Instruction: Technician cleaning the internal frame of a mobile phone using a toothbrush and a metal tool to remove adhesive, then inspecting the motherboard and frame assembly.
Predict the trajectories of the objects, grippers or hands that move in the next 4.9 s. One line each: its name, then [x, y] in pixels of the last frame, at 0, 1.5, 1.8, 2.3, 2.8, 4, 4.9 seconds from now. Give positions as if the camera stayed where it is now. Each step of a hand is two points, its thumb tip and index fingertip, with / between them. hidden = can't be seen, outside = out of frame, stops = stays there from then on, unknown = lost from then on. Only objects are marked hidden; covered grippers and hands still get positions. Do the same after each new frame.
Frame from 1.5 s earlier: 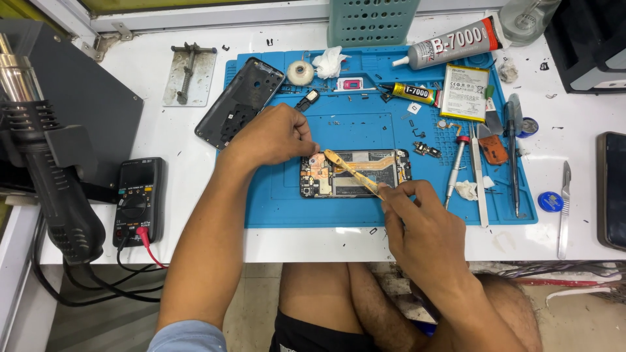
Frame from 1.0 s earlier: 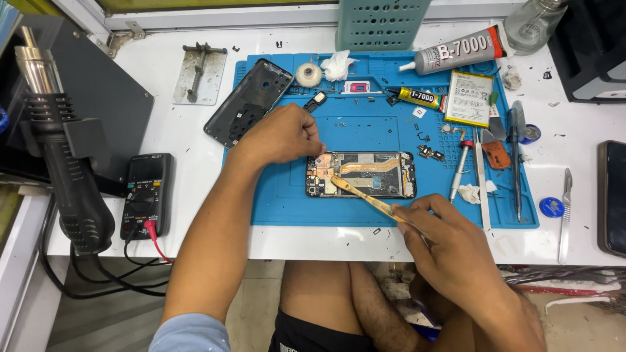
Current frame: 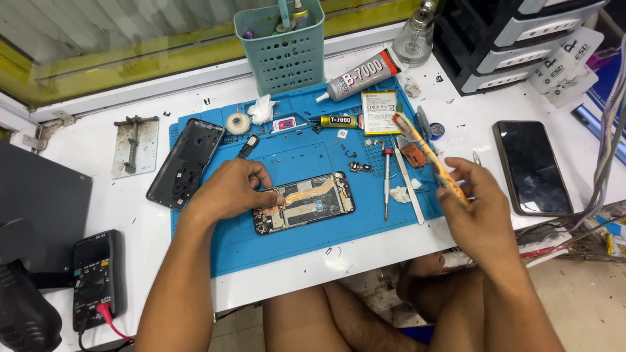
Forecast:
orange toothbrush: [432, 160] [461, 161] [460, 162] [456, 164] stops
left hand: [285, 202]/[266, 199] [280, 200]/[266, 199] [279, 201]/[265, 197] [276, 204]/[265, 197] [278, 203]/[269, 196] [288, 197]/[269, 195] [269, 166]/[264, 174]
right hand: [445, 190]/[447, 161] [461, 186]/[471, 165] [466, 186]/[470, 167] [455, 186]/[466, 167] [440, 182]/[449, 167] [424, 185]/[431, 170] [405, 200]/[403, 188]

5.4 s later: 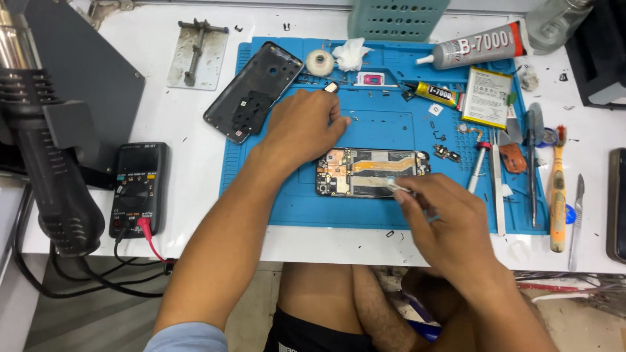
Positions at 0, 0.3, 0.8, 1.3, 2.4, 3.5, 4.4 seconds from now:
left hand: [346, 119]/[331, 130] [337, 125]/[323, 132] [337, 122]/[318, 134] [331, 119]/[315, 130] [327, 142]/[322, 148] stops
right hand: [400, 195]/[398, 182] [356, 165]/[351, 166] [355, 157]/[345, 157] [356, 149]/[348, 151] [352, 169]/[349, 175] [356, 159]/[349, 159] [355, 162]/[351, 166]

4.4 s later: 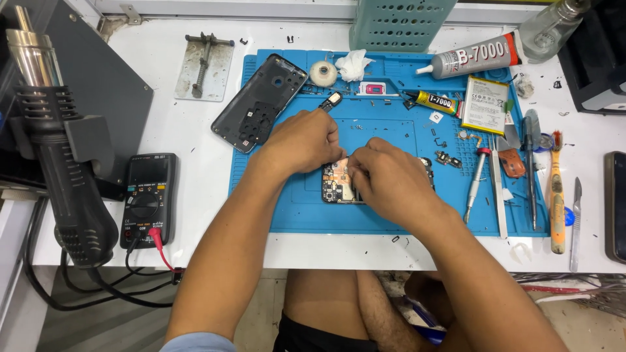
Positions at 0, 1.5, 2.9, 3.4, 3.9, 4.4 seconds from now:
small white tissue wad: hidden hidden [507, 225] [515, 228] [509, 203] [494, 207]
left hand: [334, 151]/[331, 157] [342, 155]/[335, 158] [362, 173]/[341, 161] [361, 172]/[342, 161] [363, 173]/[352, 173] [354, 183]/[351, 181]
right hand: [361, 170]/[357, 174] [368, 181]/[360, 181] [518, 225]/[517, 221] [525, 226]/[526, 223] [516, 209]/[519, 205] [500, 207]/[503, 201]

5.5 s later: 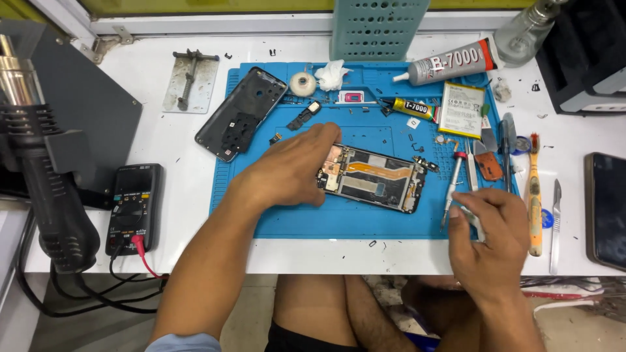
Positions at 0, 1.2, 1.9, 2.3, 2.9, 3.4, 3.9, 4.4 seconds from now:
opened phone frame with motherboard: [371, 178] [380, 176] [392, 200] [392, 201] [388, 207] stops
left hand: [316, 200]/[335, 151] [390, 148]/[409, 155] [406, 181]/[415, 193] [423, 186]/[425, 199] [411, 197]/[424, 200] [418, 188]/[426, 192] [413, 188]/[426, 195] [399, 180]/[429, 188]
right hand: [456, 205]/[458, 191] [420, 179]/[424, 165] [455, 161]/[449, 158] [445, 162]/[445, 160] [435, 157]/[434, 162] [442, 161]/[436, 155] [443, 170]/[437, 161] [443, 173]/[438, 161]

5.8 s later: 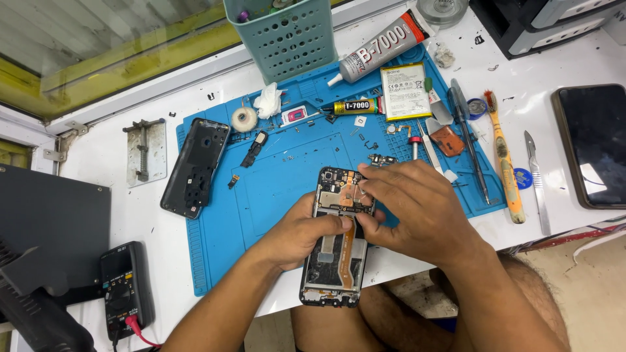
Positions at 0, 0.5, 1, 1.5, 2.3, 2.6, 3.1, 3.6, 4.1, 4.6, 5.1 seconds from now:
left hand: [351, 223]/[366, 205] [354, 228]/[369, 210] [349, 218]/[362, 209] [350, 213]/[358, 209] [349, 213]/[357, 212] [347, 213]/[357, 211] [345, 211]/[357, 207] [346, 211]/[358, 206] [349, 210]/[361, 207] [348, 212]/[360, 211] [347, 214]/[356, 215]
right hand: [357, 208]/[364, 186] [362, 210]/[371, 198] [356, 205]/[358, 185] [355, 205]/[356, 187] [349, 210]/[361, 202] [352, 208]/[361, 206] [347, 207]/[359, 205] [345, 208]/[358, 202] [355, 209]/[351, 197] stops

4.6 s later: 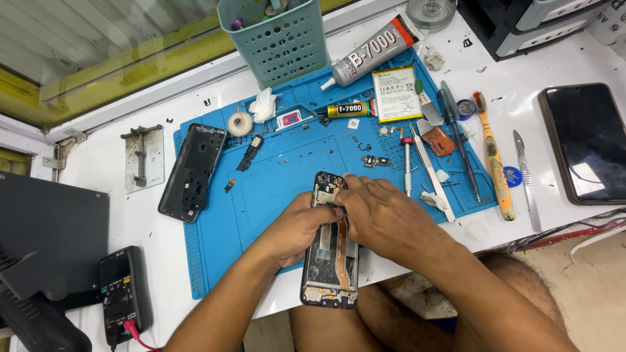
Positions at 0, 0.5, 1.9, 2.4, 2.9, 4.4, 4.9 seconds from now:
opened phone frame with motherboard: [332, 241] [332, 241] [330, 241] [332, 240] [333, 241] [333, 245] [329, 254]
left hand: [342, 212]/[354, 211] [341, 214]/[350, 215] [338, 232]/[356, 216] [341, 235]/[361, 213] [341, 235]/[359, 216] [345, 232]/[361, 214] [333, 235]/[366, 217]
right hand: [350, 208]/[344, 196] [349, 212]/[346, 193] [365, 226]/[388, 166] [367, 222]/[385, 169] [364, 225]/[371, 182] [352, 225]/[366, 178] [373, 229]/[374, 178]

